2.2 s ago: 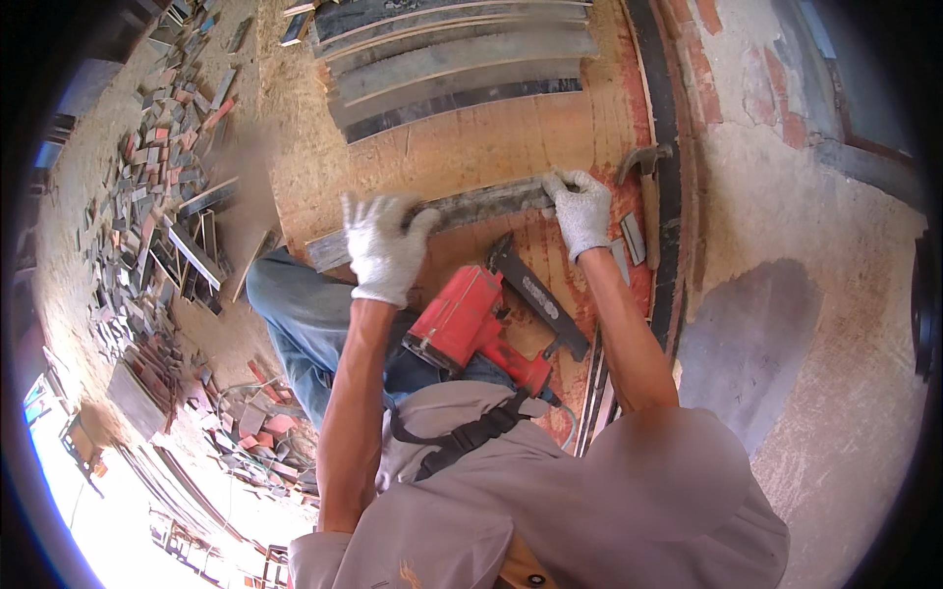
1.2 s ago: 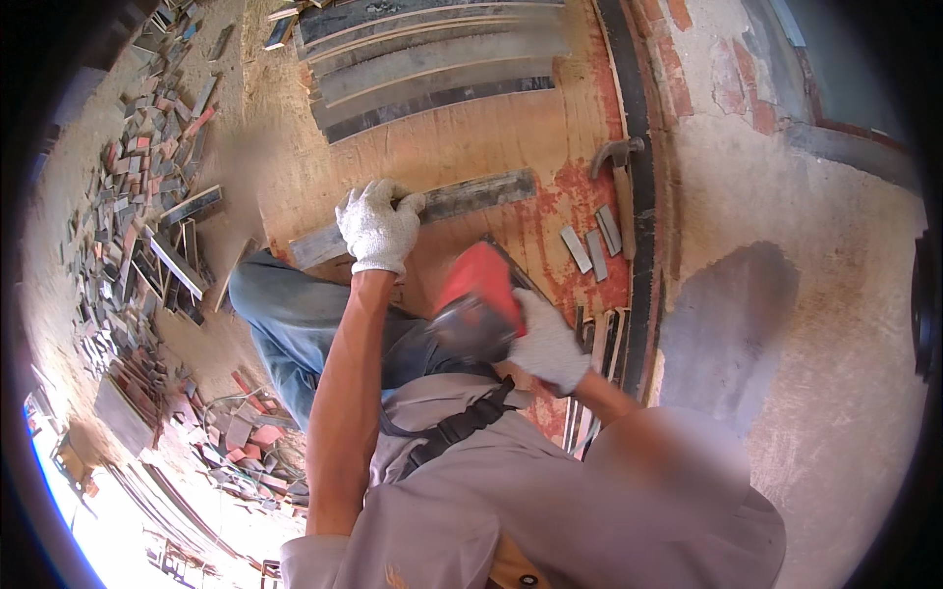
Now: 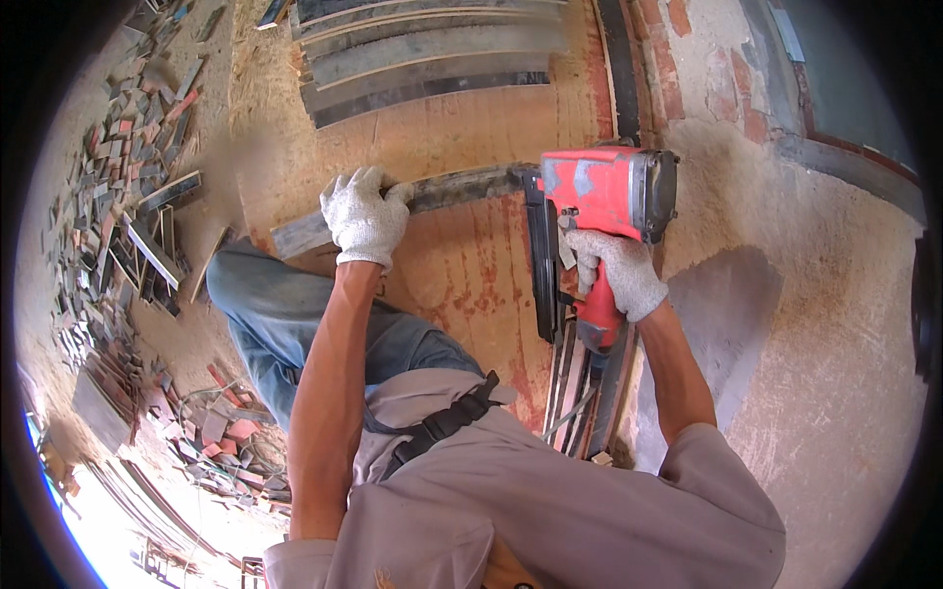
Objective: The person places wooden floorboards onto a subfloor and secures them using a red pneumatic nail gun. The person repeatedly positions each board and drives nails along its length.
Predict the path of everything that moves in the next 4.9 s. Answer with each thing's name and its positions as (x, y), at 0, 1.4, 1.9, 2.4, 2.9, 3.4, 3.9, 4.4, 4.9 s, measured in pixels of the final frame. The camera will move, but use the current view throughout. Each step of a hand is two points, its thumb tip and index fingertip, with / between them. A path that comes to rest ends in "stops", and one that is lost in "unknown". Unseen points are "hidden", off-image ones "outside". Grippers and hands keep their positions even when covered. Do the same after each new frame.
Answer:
red pneumatic nail gun: (592, 228) (594, 254) (598, 257) (584, 251) (529, 237) (521, 253) (518, 257) (522, 258) (526, 260)
stacked pair of grey wooden boards: (405, 197) (398, 194) (403, 201) (385, 165) stops
silver strip of nails: (561, 247) (561, 247) (561, 247) (561, 247) (561, 247) (561, 247) (561, 247) (566, 289) (488, 322)
silver strip of nails: (581, 252) (581, 252) (581, 252) (581, 252) (581, 252) (581, 252) (575, 243) (578, 287) (462, 376)
left hand: (404, 190)/(392, 192) (407, 185)/(396, 181) (405, 200)/(399, 188) (383, 158)/(370, 145) (494, 221)/(484, 213) (458, 407)/(447, 407) (466, 408)/(451, 406) (478, 393)/(464, 383) (468, 390)/(465, 392)
right hand: (573, 236)/(568, 233) (586, 255)/(590, 258) (603, 250)/(577, 240) (588, 243)/(577, 242) (533, 230)/(541, 243) (522, 236)/(512, 251) (573, 261)/(591, 253) (554, 319)/(555, 311) (490, 352)/(488, 335)

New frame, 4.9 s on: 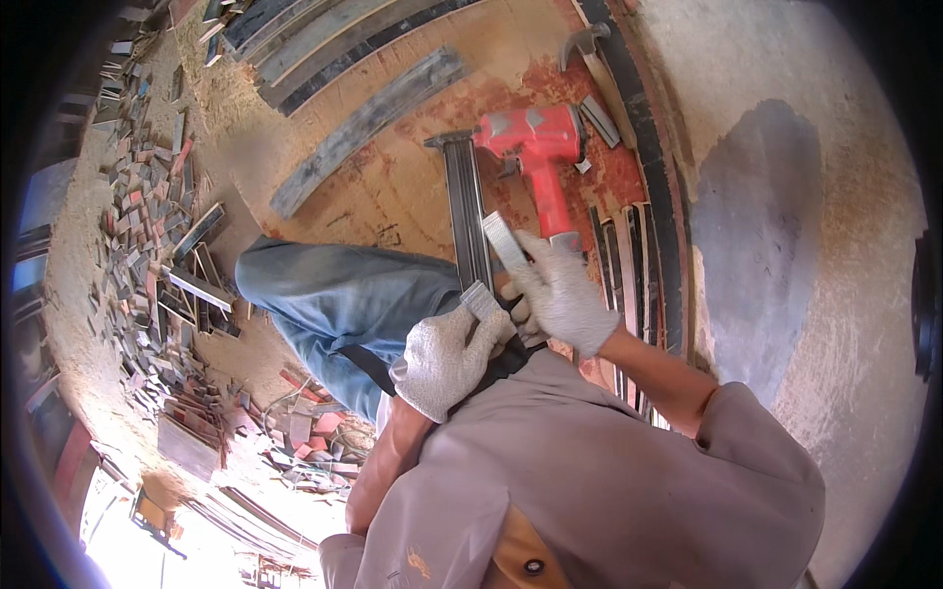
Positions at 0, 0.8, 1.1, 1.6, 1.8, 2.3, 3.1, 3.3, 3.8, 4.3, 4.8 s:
stacked pair of grey wooden boards: (361, 125) (361, 125) (361, 125) (361, 125) (361, 125) (361, 125) (361, 125) (361, 125) (361, 125) (364, 132) (385, 140)
silver strip of nails: (504, 244) (497, 251) (474, 237) (466, 165) stops
silver strip of nails: (483, 306) (480, 307) (481, 310) (472, 294) (515, 250) (475, 257) (472, 228) stops
left hand: (495, 320)/(496, 324) (493, 322)/(494, 326) (494, 322)/(494, 328) (483, 309)/(486, 309) (496, 319)/(492, 323) (509, 346)/(498, 338) (493, 339)/(489, 337) (488, 345)/(488, 341) (393, 252)/(375, 243) (287, 188)/(275, 193) (283, 195)/(278, 199)
right hand: (517, 276)/(513, 260) (507, 299)/(510, 281) (495, 290)/(488, 257) (493, 337)/(490, 273) (509, 296)/(508, 250) (498, 279)/(494, 258) (533, 177)/(522, 189) (532, 175)/(522, 189) (543, 146)/(564, 159) (451, 67)/(464, 57) (492, 77)/(499, 70)

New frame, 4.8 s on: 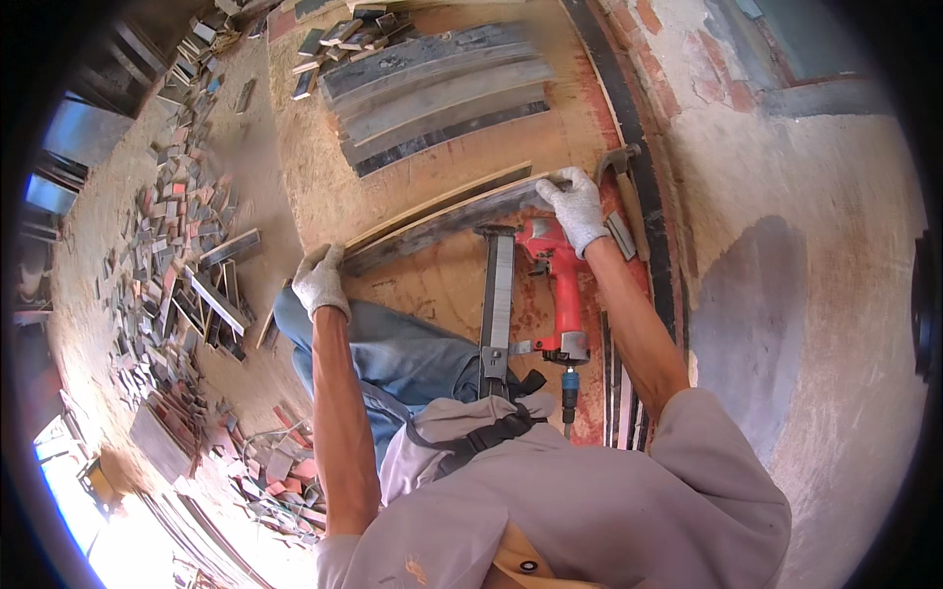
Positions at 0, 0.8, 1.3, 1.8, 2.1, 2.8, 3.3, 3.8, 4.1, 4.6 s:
red pneumatic nail gun: (545, 269) (545, 269) (545, 269) (545, 269) (545, 269) (545, 269) (545, 269) (556, 268) (603, 255) (608, 212)
left hand: (338, 244)/(331, 245) (336, 257)/(334, 258) (347, 263)/(333, 261) (344, 268)/(333, 267) (340, 269)/(329, 269) (342, 267)/(327, 263) (443, 215)/(435, 215) stops
right hand: (539, 184)/(545, 178) (538, 173)/(536, 166) (535, 181)/(532, 177) (535, 185)/(534, 181) (534, 186)/(533, 179) (534, 187)/(534, 182) (534, 185)/(537, 181) (566, 274)/(557, 281) (609, 257)/(602, 264) (603, 235)/(617, 252)

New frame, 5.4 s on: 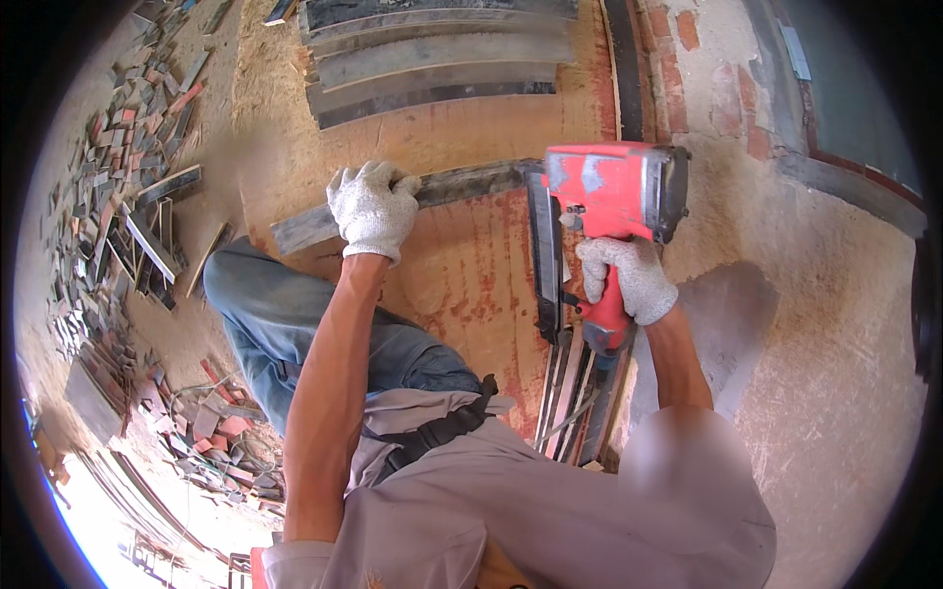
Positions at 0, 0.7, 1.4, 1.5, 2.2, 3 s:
red pneumatic nail gun: (597, 225) (549, 226) (561, 246) (561, 247) (531, 263) (498, 272)
stacked pair of grey wooden boards: (407, 193) (404, 195) (437, 202) (442, 204) (461, 196) (463, 196)
left hand: (410, 181)/(402, 185) (413, 180)/(403, 183) (327, 208)/(343, 211) (343, 212)/(357, 212) (379, 217)/(390, 215) (378, 215)/(391, 213)
right hand: (584, 245)/(569, 227) (537, 250)/(519, 229) (546, 264)/(530, 243) (549, 268)/(532, 250) (516, 292)/(522, 304) (483, 305)/(489, 315)

